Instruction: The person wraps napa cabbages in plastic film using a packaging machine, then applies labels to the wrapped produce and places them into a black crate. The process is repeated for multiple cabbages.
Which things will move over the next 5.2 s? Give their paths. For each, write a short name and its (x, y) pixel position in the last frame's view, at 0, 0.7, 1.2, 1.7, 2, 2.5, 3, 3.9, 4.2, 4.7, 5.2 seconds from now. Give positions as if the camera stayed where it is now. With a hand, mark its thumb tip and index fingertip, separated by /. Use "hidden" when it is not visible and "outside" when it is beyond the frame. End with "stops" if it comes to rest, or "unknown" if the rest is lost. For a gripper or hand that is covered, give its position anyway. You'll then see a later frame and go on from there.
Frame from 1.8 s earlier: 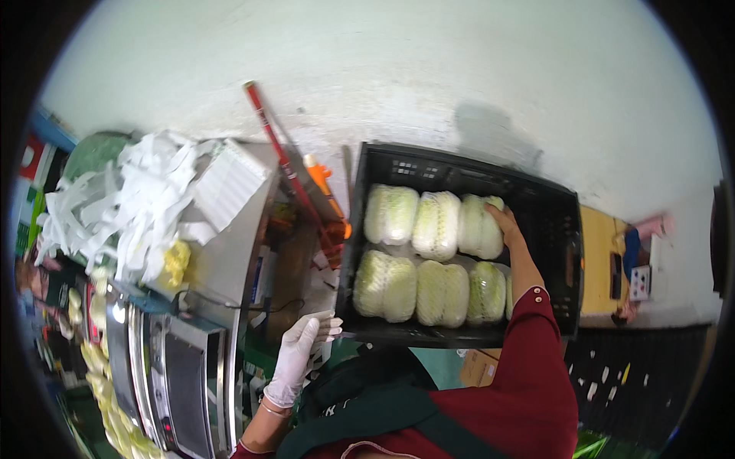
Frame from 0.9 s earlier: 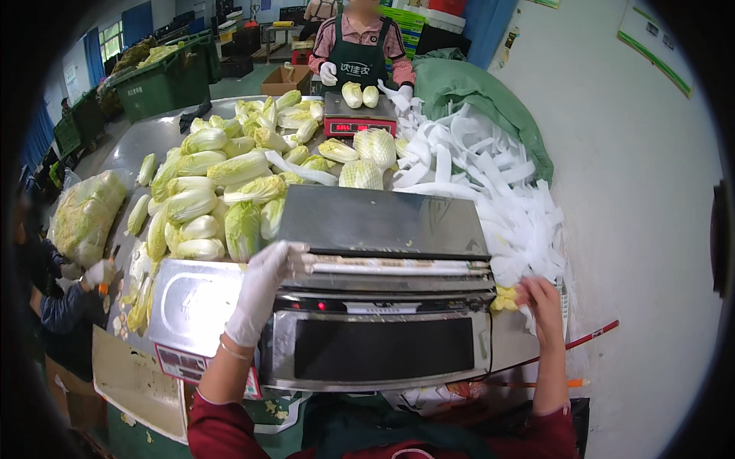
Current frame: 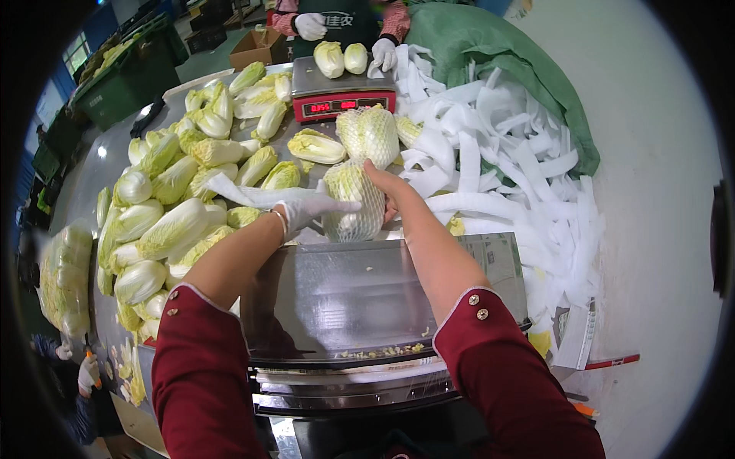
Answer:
napa cabbage pack in foam net: (353, 202) (395, 304) (398, 304) (398, 304) (398, 304) (398, 304) (408, 314) (400, 453) outside outside outside
clear plastic film: hidden hidden hidden hidden (402, 372) (401, 291) (408, 319) (401, 454) outside outside outside
left hand: (365, 202)/(350, 188) (377, 289)/(402, 247) (296, 319)/(299, 287) (259, 372)/(296, 361) (284, 378)/(292, 374) (309, 300)/(317, 252) (349, 367)/(326, 281) outside outside outside outside
right hand: (358, 158)/(360, 187) (443, 311)/(439, 314) (490, 385)/(491, 377) (514, 340)/(489, 337) (507, 345)/(503, 346) (484, 290)/(475, 242) (439, 340)/(460, 252) (475, 442)/(470, 443) (511, 405)/(501, 412) (427, 431)/(432, 426) outside

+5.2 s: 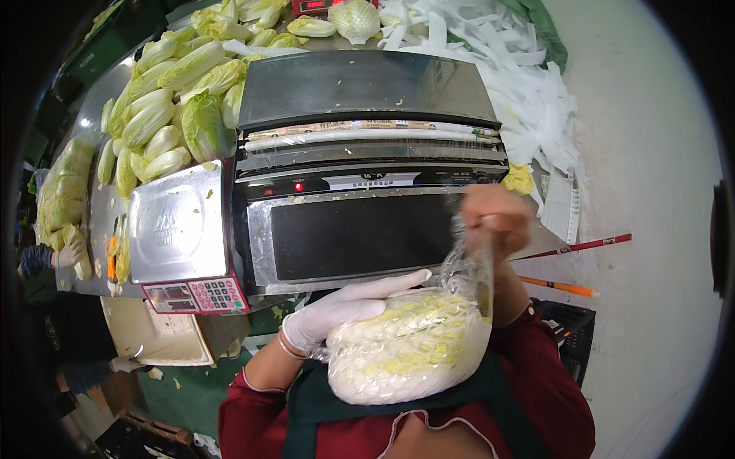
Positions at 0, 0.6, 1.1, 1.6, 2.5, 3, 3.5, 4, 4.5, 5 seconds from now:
napa cabbage pack in foam net: (408, 347) (401, 350) (515, 342) (538, 414) (529, 398) (534, 402) stops
clear plastic film: (413, 340) (402, 350) hidden hidden hidden hidden hidden hidden hidden hidden
long strip of product labels: hidden hidden hidden hidden hidden hidden hidden (237, 307) (429, 382) (509, 404)
left hand: (387, 306)/(423, 283) (357, 365)/(392, 307) (498, 378)/(504, 334) (506, 380)/(500, 377) (479, 379)/(472, 375) (443, 362)/(441, 360) (295, 279)/(292, 279) (225, 314)/(226, 301) (423, 382)/(424, 375) (499, 410)/(493, 405)
right hand: (471, 211)/(474, 224) (380, 322)/(362, 311) (528, 357)/(526, 336) (550, 416)/(542, 418) (537, 399)/(536, 406) (549, 397)/(547, 393) (519, 396)/(519, 392) (477, 367)/(478, 361) (454, 385)/(468, 367) (565, 370)/(563, 369)

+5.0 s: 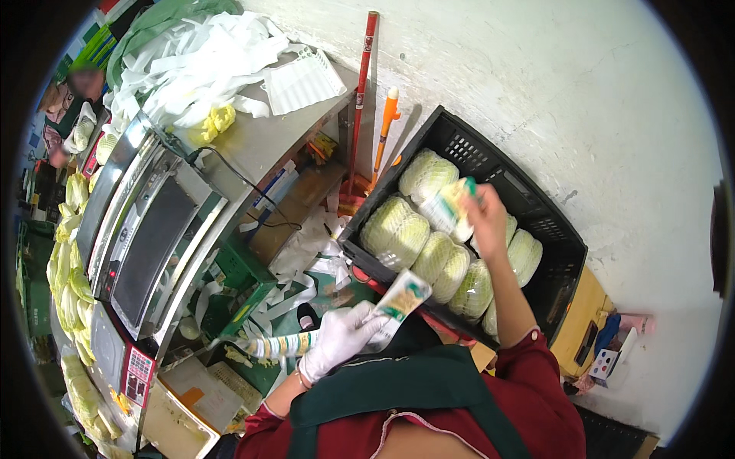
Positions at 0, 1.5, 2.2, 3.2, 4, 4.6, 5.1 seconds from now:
long strip of product labels: (399, 303) (434, 285) (453, 268) (472, 268) (488, 292) (493, 300) (450, 277)
green and white product label: (450, 204) (428, 172) stops
green and white product label: hidden (447, 266) (465, 209) stops
green and white product label: hidden hidden (452, 265) (497, 235) stops
green and white product label: hidden hidden hidden (490, 262) (507, 288) (549, 248) (526, 259)
left hand: (382, 321)/(371, 318) (436, 273)/(423, 275) (435, 286)/(434, 282) (450, 285)/(453, 279) (472, 298)/(475, 283) (480, 316)/(469, 306) (443, 292)/(442, 290)
right hand: (463, 197)/(463, 198) (466, 255)/(469, 253) (484, 232)/(481, 218) (506, 225)/(521, 214) (507, 290)/(508, 275) (553, 249)/(553, 250) (528, 250)/(540, 242)

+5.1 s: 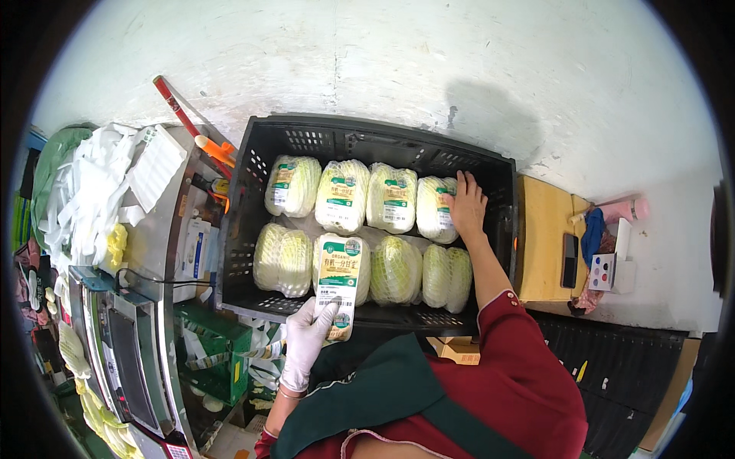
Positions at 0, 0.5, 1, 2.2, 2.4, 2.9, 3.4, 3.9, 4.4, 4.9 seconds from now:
long strip of product labels: (338, 285) (330, 295) (282, 355) (302, 339) (309, 337) (261, 318) (317, 333) (353, 318) (308, 304) (322, 313)
green and white product label: (339, 273) (331, 285) (286, 347) (275, 259) stops
green and white product label: hidden hidden hidden (296, 333) (307, 313) (347, 264) (330, 284) stops
green and white product label: hidden hidden hidden hidden hidden (256, 307) (316, 330) (435, 228) (395, 271) (395, 276)
green and white product label: hidden hidden hidden hidden hidden hidden hidden (363, 304) (310, 287) (325, 298)
left hand: (334, 305)/(337, 300) (322, 317)/(327, 308) (274, 340)/(275, 344) (299, 340)/(293, 322) (297, 331)/(295, 338) (254, 341)/(262, 343) (313, 333)/(288, 304) (335, 334)/(331, 334) (299, 323)/(306, 326) (308, 335)/(314, 335)
right hand: (448, 192)/(459, 176) (373, 247)/(363, 229) (286, 344)/(289, 336) (300, 335)/(304, 326) (324, 297)/(331, 293) (353, 265)/(357, 237) (331, 327)/(334, 319) (449, 215)/(454, 216) (396, 270)/(399, 231) (375, 275)/(375, 248)

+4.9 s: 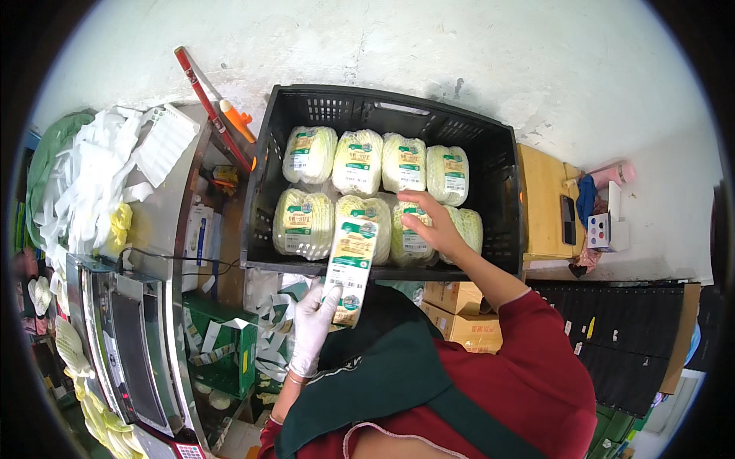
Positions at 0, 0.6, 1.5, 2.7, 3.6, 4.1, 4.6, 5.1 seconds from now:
long strip of product labels: (350, 269) (379, 301) (381, 266) (246, 354) hidden hidden hidden hidden
green and white product label: (353, 252) (382, 298) (465, 237) hidden hidden hidden hidden hidden
white sheet of small stickers: (164, 143) (164, 143) (164, 143) (164, 143) (164, 143) (164, 143) (169, 147) (144, 271)
left hand: (338, 292)/(343, 293) (376, 286)/(372, 290) (368, 289)/(368, 289) (229, 359)/(227, 351) (214, 414)/(215, 412) (224, 420)/(224, 418) (181, 377)/(184, 368) (136, 294)/(113, 253)
right hand: (400, 227)/(396, 204) (390, 286)/(397, 281) (468, 230)/(476, 204) (242, 334)/(240, 322) (208, 382)/(198, 373) (161, 185)/(165, 177) (192, 125)/(194, 112) (189, 251)/(190, 243)

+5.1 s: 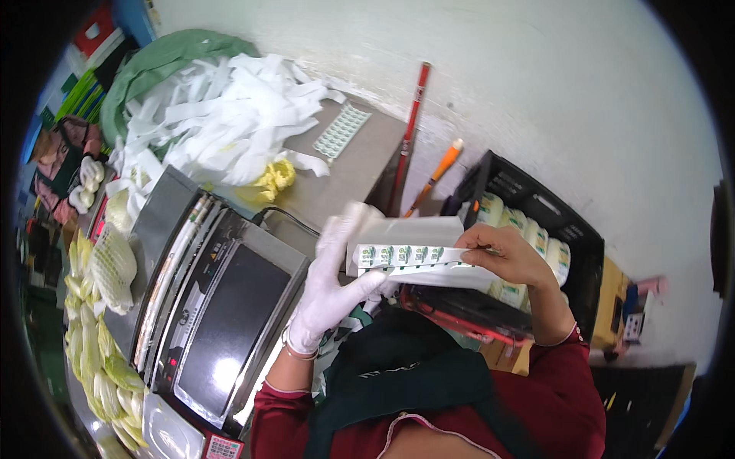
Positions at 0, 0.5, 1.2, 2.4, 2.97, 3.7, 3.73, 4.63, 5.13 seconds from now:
white sheet of small stickers: (416, 255) (459, 294) (463, 291) (484, 271) (502, 266) (517, 270) stops
left hand: (377, 272)/(356, 215) (449, 294)/(446, 291) (434, 262)/(436, 270) (465, 245)/(465, 247) (495, 242)/(490, 245) (505, 242)/(502, 254) (506, 244)/(503, 255) (509, 266)/(507, 269) (513, 265)/(509, 270)
right hand: (464, 257)/(462, 250) (486, 306)/(491, 293) (493, 196)/(493, 201) (507, 221)/(511, 218) (519, 216)/(521, 215) (547, 225)/(544, 226) (546, 227)/(544, 230) (557, 239)/(559, 237) (557, 251)/(561, 242)

